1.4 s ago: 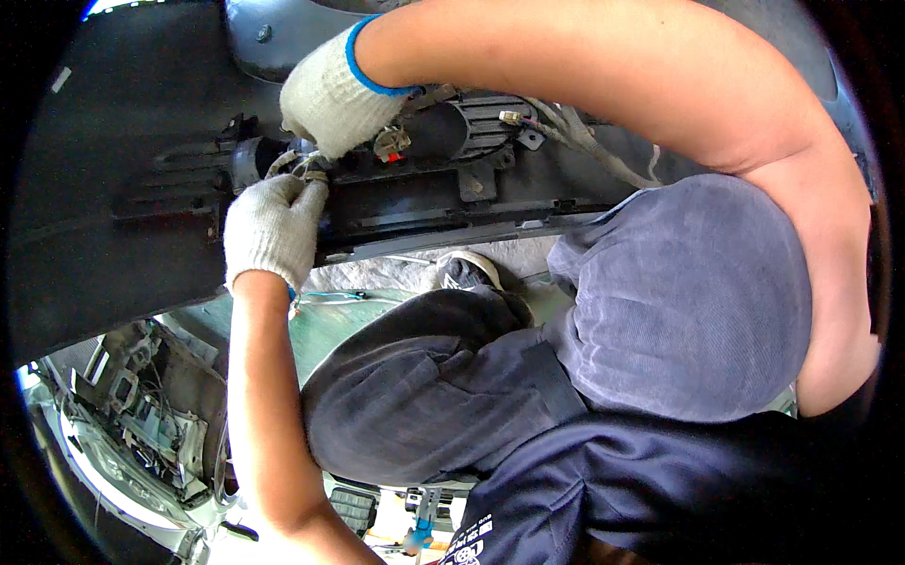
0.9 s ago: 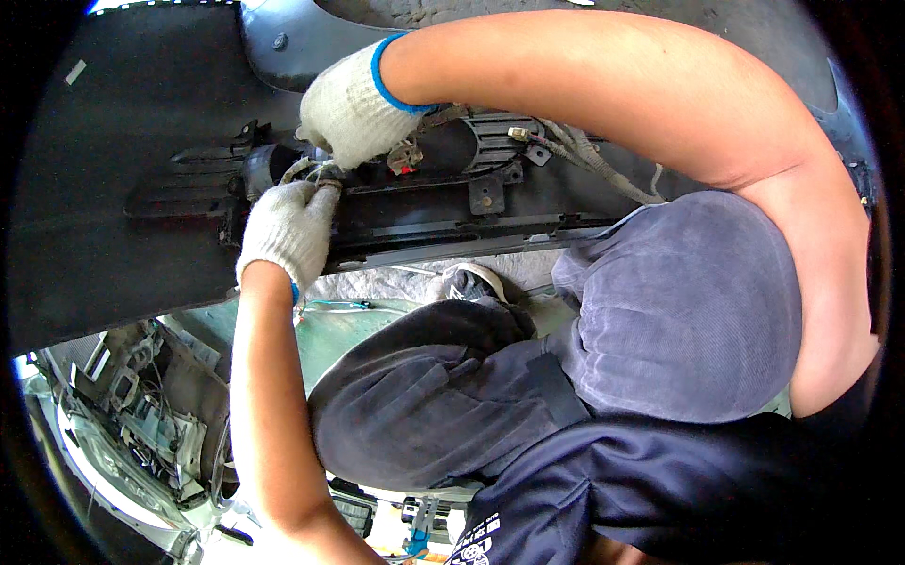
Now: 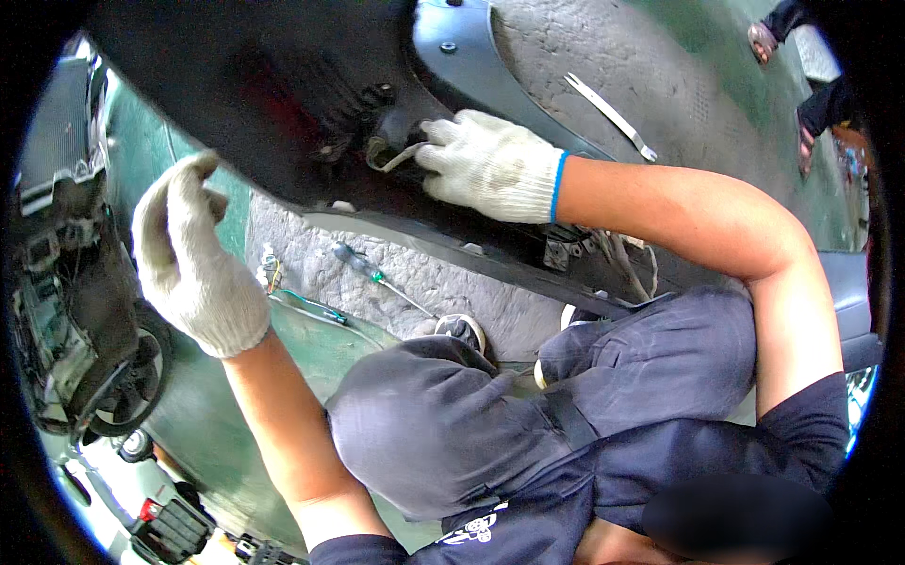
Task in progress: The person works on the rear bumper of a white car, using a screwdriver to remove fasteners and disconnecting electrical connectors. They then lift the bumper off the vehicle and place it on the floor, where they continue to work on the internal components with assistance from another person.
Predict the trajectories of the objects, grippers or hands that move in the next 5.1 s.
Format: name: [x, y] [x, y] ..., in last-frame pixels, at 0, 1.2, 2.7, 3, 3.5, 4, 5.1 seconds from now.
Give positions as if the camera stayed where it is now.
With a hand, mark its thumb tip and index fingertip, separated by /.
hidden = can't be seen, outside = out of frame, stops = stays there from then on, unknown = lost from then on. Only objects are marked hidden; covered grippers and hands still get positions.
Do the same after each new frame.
black plastic car bumper: [488, 240] [489, 120] [561, 225] [615, 218] stops
wiring harness with bulb sockets: [413, 150] hidden [559, 165] [564, 163] [547, 169] [545, 204] [525, 208]
left hand: [187, 177]/[200, 156] [391, 140]/[334, 127] [322, 146]/[317, 130] [245, 171]/[233, 190] [500, 169]/[499, 126] [498, 187]/[498, 166] [510, 204]/[499, 167]
right hand: [456, 194]/[445, 186] [526, 111]/[518, 104] [512, 106]/[498, 81] [592, 153]/[584, 134] [566, 175]/[561, 147] [572, 205]/[574, 185] [546, 227]/[558, 204]

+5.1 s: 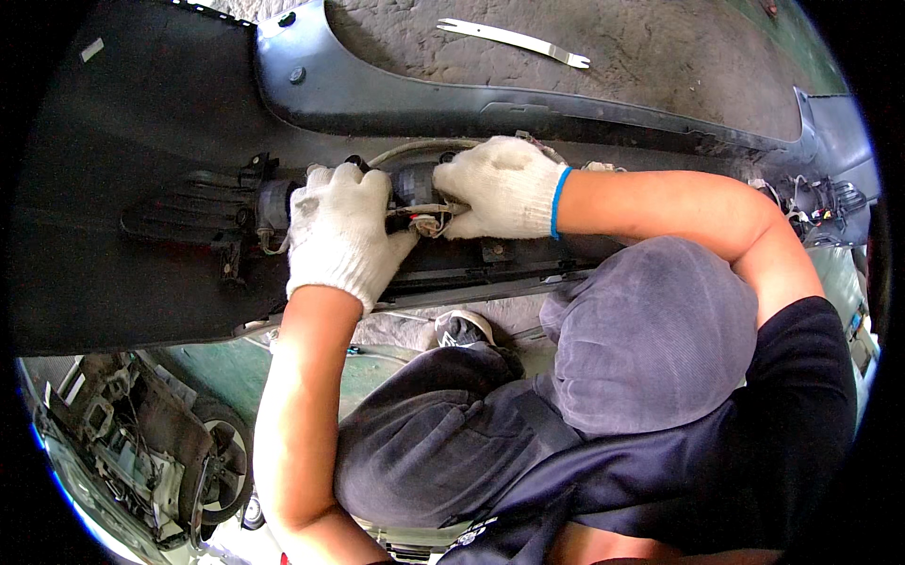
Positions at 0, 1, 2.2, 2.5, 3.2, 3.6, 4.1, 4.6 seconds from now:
wiring harness with bulb sockets: [426, 220] [421, 221] [419, 222] [421, 224] [422, 225] [420, 227] [411, 222] [387, 196]
left hand: [402, 231]/[375, 200] [397, 234]/[372, 196] [397, 234]/[370, 193] [399, 230]/[371, 196] [397, 229]/[372, 198] [407, 231]/[371, 200] [371, 238]/[352, 183] [188, 344]/[180, 325]
right hand: [453, 232]/[464, 196] [445, 213]/[442, 184] [434, 215]/[431, 192] [437, 221]/[438, 194] [441, 233]/[436, 195] [439, 238]/[442, 202] [441, 228]/[425, 206] [441, 228]/[423, 216]

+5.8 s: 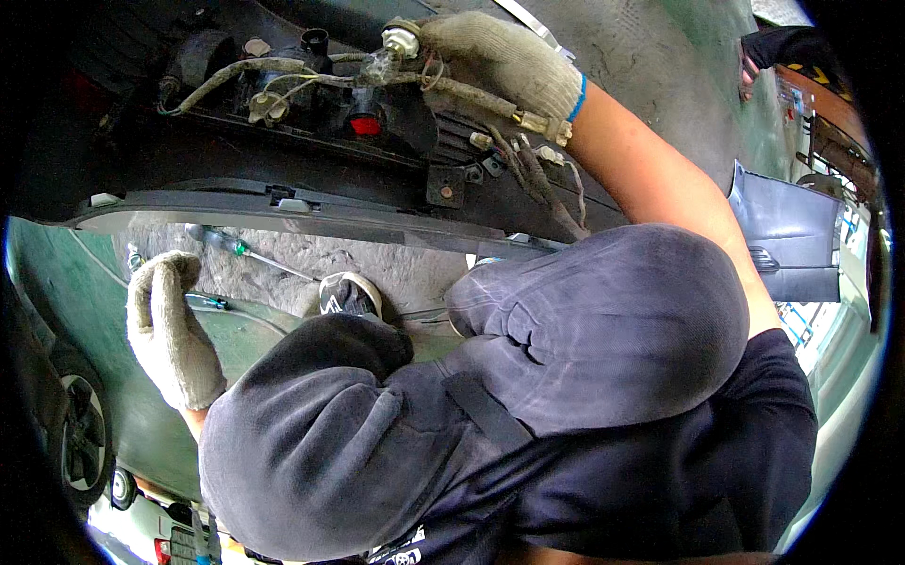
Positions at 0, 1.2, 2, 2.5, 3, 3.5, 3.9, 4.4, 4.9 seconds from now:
black plastic car bumper: [424, 158] [424, 158] [424, 158] [424, 158] [424, 158] [378, 229] [372, 222] [324, 201] [309, 154]
wiring harness with bulb sockets: [400, 68] [384, 104] [338, 76] [334, 70] [331, 71] [332, 74] [335, 73] [350, 79] [355, 92]
left hand: [166, 268]/[174, 257] [160, 267]/[169, 254] [167, 266]/[175, 251] [171, 261]/[185, 250] [172, 247]/[182, 233] [61, 243]/[80, 185] [82, 193]/[81, 154] [81, 189]/[80, 152] [103, 207]/[79, 179]
right hand: [415, 41]/[397, 64] [411, 116]/[390, 76] [385, 138]/[372, 127] [379, 143]/[361, 135] [377, 155]/[367, 148] [367, 161]/[367, 151] [372, 158]/[372, 148] [397, 148]/[376, 136] [391, 158]/[375, 128]

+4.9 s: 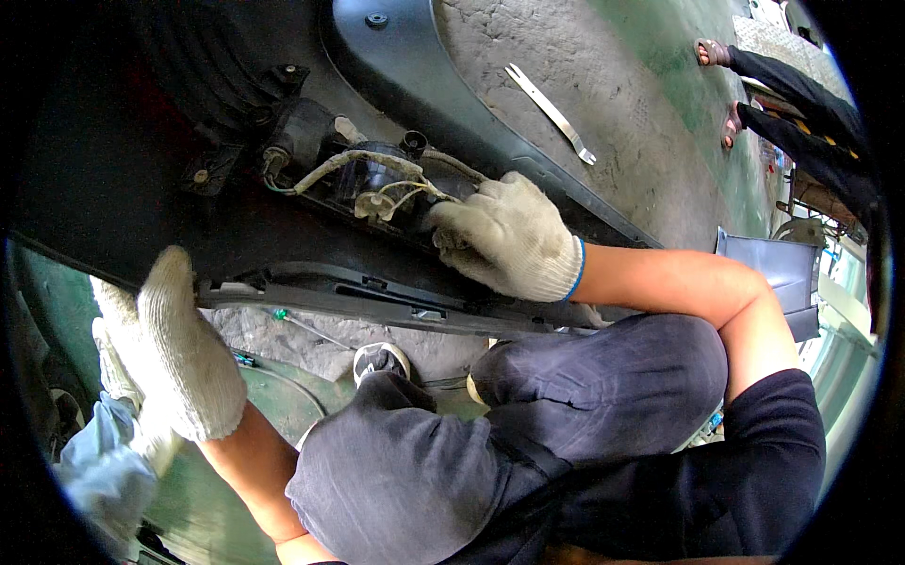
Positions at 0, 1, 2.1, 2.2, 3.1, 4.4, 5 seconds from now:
black plastic car bumper: [452, 275] [440, 268] [508, 276] stops
wiring harness with bulb sockets: [431, 191] [440, 240] [432, 245] stops
left hand: [169, 261]/[131, 214] [180, 304]/[152, 263] [401, 246]/[433, 135] [397, 253]/[438, 142] [398, 252]/[412, 171] [397, 247]/[411, 173] [395, 246]/[409, 176]
right hand: [459, 255]/[449, 229] [445, 250]/[430, 182] [432, 258]/[424, 185] [431, 259]/[424, 186] [428, 256]/[431, 197] [426, 258]/[432, 193] [433, 268]/[431, 193]

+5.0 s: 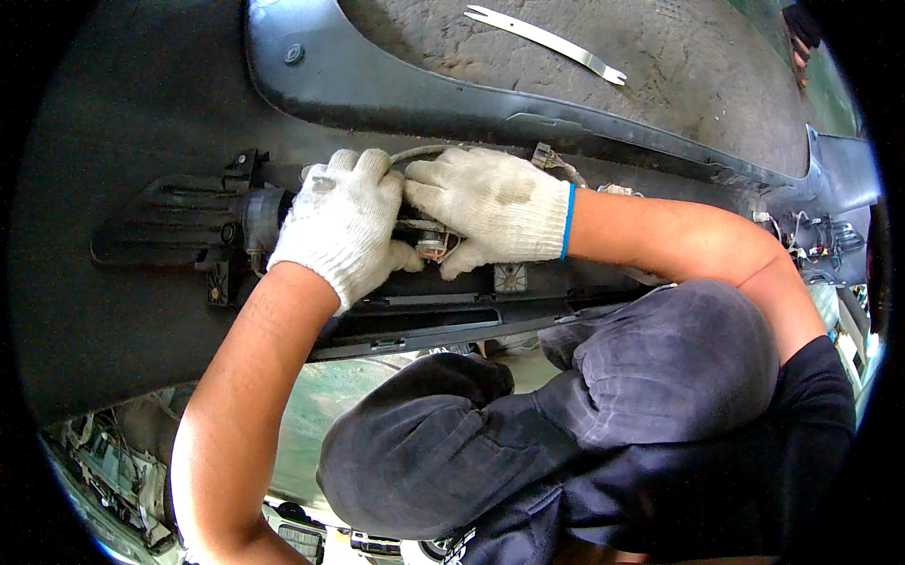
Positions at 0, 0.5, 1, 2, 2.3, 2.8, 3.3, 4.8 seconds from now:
right hand: [446, 263]/[419, 193] [442, 259]/[422, 197] [442, 249]/[418, 198] [432, 254]/[420, 200] [425, 252]/[420, 204] [441, 253]/[419, 198] [447, 254]/[413, 193] [441, 248]/[423, 195]

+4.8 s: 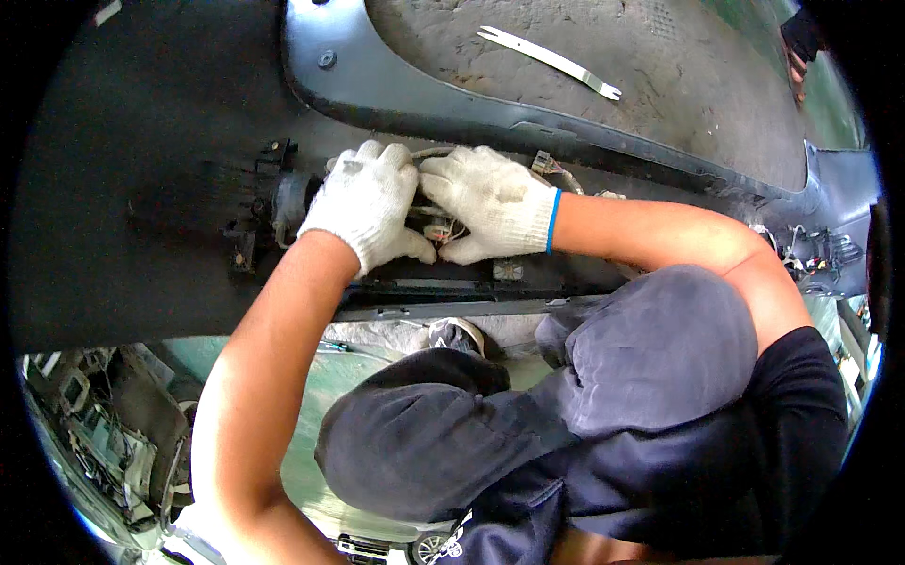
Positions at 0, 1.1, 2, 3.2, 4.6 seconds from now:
black plastic car bumper: [478, 273] [478, 273] [391, 266] [487, 268] [487, 268]
wiring harness with bulb sockets: [437, 230] [396, 191] [420, 171] [436, 209] [406, 219]
left hand: [420, 245]/[405, 179] [225, 306]/[208, 298] [216, 275]/[194, 251] [416, 247]/[413, 145] [404, 248]/[405, 177]
right hand: [448, 239]/[435, 190] [443, 246]/[450, 234] [480, 235]/[485, 221] [440, 235]/[444, 165] [416, 235]/[427, 185]

